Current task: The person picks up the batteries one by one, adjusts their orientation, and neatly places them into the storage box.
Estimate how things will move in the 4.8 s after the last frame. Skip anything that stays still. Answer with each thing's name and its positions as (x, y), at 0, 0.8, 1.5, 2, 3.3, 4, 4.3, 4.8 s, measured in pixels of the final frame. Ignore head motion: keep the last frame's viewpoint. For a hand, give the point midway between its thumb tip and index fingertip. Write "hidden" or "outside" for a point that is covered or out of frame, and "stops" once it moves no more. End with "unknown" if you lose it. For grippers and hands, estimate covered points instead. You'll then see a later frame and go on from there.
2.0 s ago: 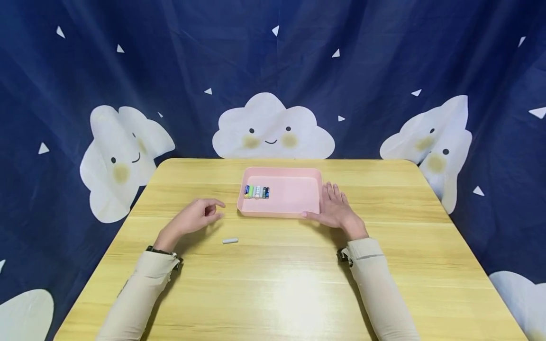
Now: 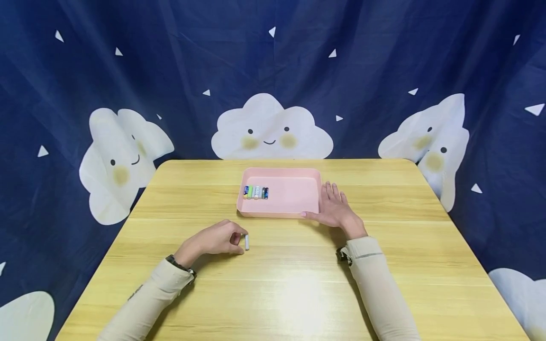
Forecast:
white battery: (247, 242) (250, 241) (256, 211) (260, 196) (268, 188) stops
left hand: (241, 251) (247, 245) (255, 213) (257, 199) (266, 191) (268, 193) stops

